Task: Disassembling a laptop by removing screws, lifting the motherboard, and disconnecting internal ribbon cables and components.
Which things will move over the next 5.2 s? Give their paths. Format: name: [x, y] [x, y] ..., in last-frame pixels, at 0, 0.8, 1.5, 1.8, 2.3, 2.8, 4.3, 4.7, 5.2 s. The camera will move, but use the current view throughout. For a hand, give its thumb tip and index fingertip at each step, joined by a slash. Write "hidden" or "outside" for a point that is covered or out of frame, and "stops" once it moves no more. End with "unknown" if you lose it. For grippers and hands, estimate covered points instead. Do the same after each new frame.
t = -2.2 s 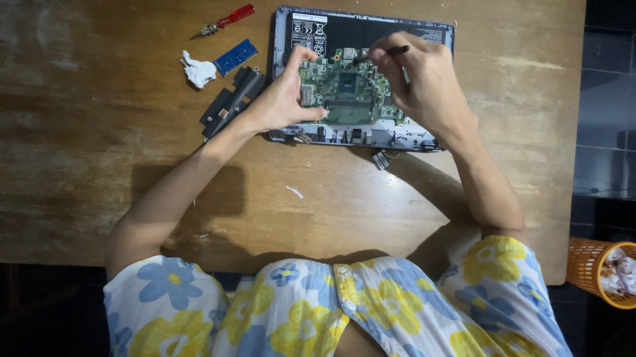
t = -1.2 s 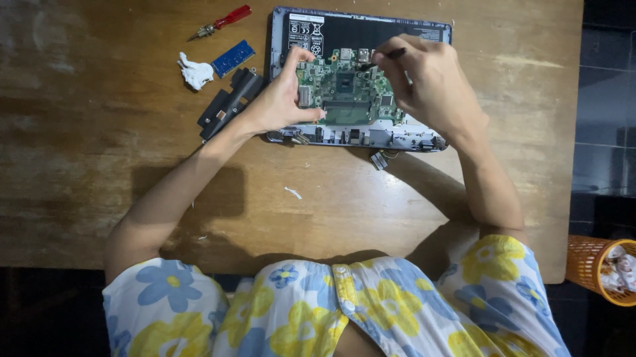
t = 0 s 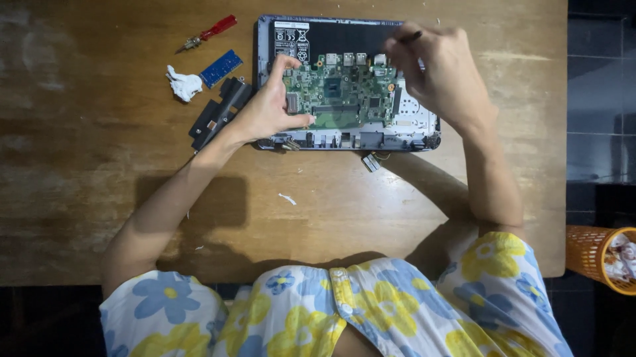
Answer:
thin black brush: [399, 46] [406, 49] [423, 62] [421, 77] [418, 91] [419, 88] [382, 92] [372, 89] [384, 96]
right hand: [389, 41]/[388, 53] [404, 49]/[395, 58] [417, 62]/[411, 65] [420, 71]/[413, 73] [417, 90]/[412, 95] [418, 88]/[410, 93] [382, 93]/[375, 92] [371, 96]/[365, 93] [384, 95]/[375, 97]

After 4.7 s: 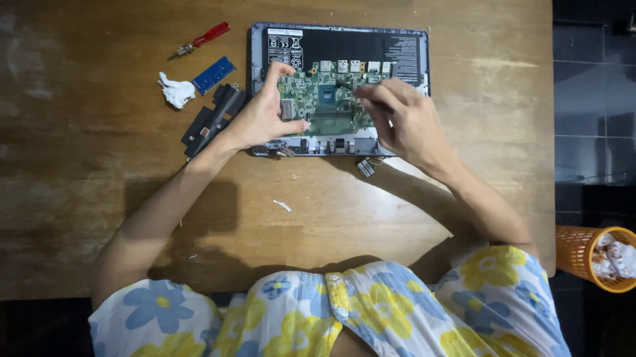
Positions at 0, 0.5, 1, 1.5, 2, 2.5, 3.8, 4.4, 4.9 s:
thin black brush: [366, 97] [377, 105] [382, 105] [389, 95] [386, 102] [386, 106] [409, 91] [409, 84] [406, 105]
right hand: [365, 104]/[359, 101] [377, 103]/[369, 105] [385, 101]/[376, 104] [389, 95]/[382, 93] [386, 101]/[380, 105] [388, 102]/[382, 107] [409, 90]/[401, 91] [406, 83]/[403, 85] [401, 98]/[397, 102]

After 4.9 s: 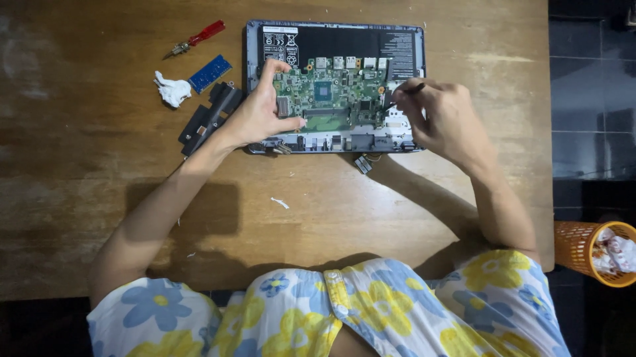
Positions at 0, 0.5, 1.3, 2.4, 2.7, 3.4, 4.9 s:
green laptop motherboard: [331, 94] [330, 98] [323, 99] [312, 104] [314, 115] [221, 94] [294, 156]
thin black brush: [401, 99] [399, 109] [383, 124] [351, 143] [375, 137] [395, 122] [367, 127]
left hand: [306, 124]/[290, 77] [306, 124]/[289, 76] [305, 124]/[289, 77] [304, 123]/[288, 74] [305, 123]/[290, 73] [239, 54]/[226, 44] [295, 133]/[297, 136]
right hand: [396, 92]/[392, 96] [400, 105]/[392, 109] [381, 125]/[376, 123] [352, 147]/[346, 143] [374, 135]/[368, 136] [396, 117]/[382, 122] [368, 119]/[355, 121]

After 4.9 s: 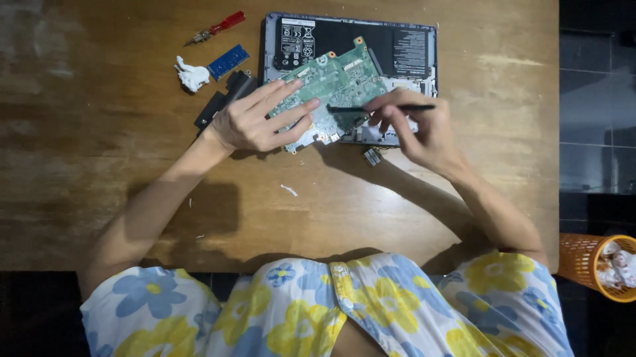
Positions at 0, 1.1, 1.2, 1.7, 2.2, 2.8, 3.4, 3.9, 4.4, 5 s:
green laptop motherboard: [328, 94] [315, 63] [319, 71] [306, 86] stops
thin black brush: [382, 109] [474, 91] [462, 92] [424, 99] [380, 125] [381, 109] [370, 92] [381, 93] [383, 113] [374, 124]
blue RAM module: [228, 61] [228, 61] [228, 61] [228, 61] [228, 57] [246, 45] [319, 83] [320, 83] [328, 90] [332, 108]
left hand: [310, 115]/[312, 118] [291, 82]/[286, 61] [297, 88]/[293, 71] [283, 81]/[280, 44] [221, 66]/[214, 43] [249, 58]/[235, 47] [315, 98]/[315, 64] [315, 99]/[318, 62] [319, 104]/[332, 82] [321, 113]/[342, 95]
right hand: [383, 100]/[369, 104] [479, 81]/[456, 83] [467, 81]/[441, 86] [421, 90]/[410, 110] [373, 129]/[384, 139] [373, 110]/[363, 116] [371, 98]/[358, 97] [382, 104]/[370, 105] [384, 113]/[366, 112] [375, 110]/[364, 105]

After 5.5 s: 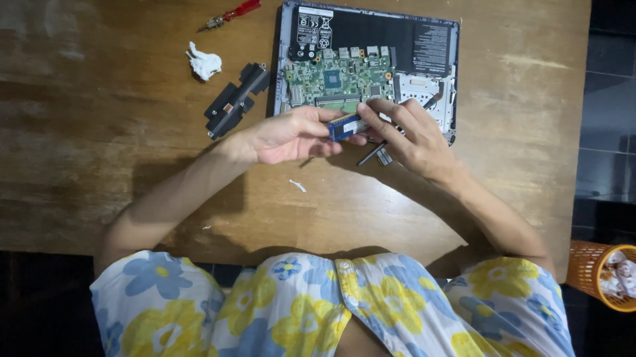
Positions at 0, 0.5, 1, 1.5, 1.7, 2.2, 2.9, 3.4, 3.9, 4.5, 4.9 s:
thin black brush: [399, 131] [375, 113] [376, 122] [374, 124] [373, 124] [377, 123] [411, 106] [364, 102] [245, 91] [252, 142] [252, 142]
blue RAM module: [350, 126] [335, 113] [337, 109] stops
metal heatsink plate with copper strip: [237, 100] [237, 100] [237, 100] [237, 100] [237, 100] [237, 100] [237, 100] [231, 100] [200, 42] [289, 69] [347, 55]
left hand: [333, 130]/[358, 117] [328, 128]/[329, 97] [324, 121]/[327, 99] [324, 116]/[326, 99] [323, 118]/[326, 100] [320, 119]/[325, 101] [287, 95]/[287, 71] [246, 115]/[216, 90] [216, 55]/[176, 35] [288, 73]/[299, 69] [302, 48]/[340, 72]
right hand: [369, 125]/[360, 108] [351, 118]/[349, 108] [358, 115]/[356, 113] [356, 116]/[353, 113] [354, 118]/[351, 115] [363, 123]/[350, 121] [406, 94]/[410, 107] [353, 109]/[350, 98] [262, 111]/[245, 102] [328, 67]/[336, 19] [360, 44]/[367, 41]

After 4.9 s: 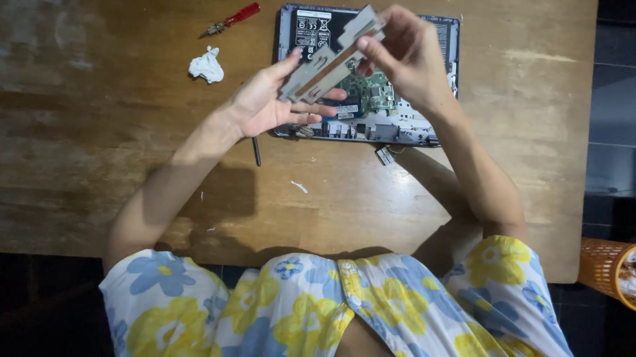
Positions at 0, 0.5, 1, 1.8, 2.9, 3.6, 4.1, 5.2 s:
metal heatsink plate with copper strip: [332, 59] [341, 46] [348, 58] [340, 73] [340, 71] [347, 77] stops
left hand: [299, 52]/[338, 73] [312, 80]/[314, 74] [277, 63]/[286, 59] [277, 80]/[294, 77] [323, 83]/[320, 37] [287, 79]/[296, 76] [296, 83]/[296, 77] [255, 37]/[259, 12]
right hand: [355, 45]/[362, 42] [358, 44]/[364, 28] [363, 51]/[350, 40] [355, 60]/[329, 59] [373, 36]/[388, 14] [378, 62]/[379, 52] [391, 69]/[391, 62] [388, 92]/[386, 58]

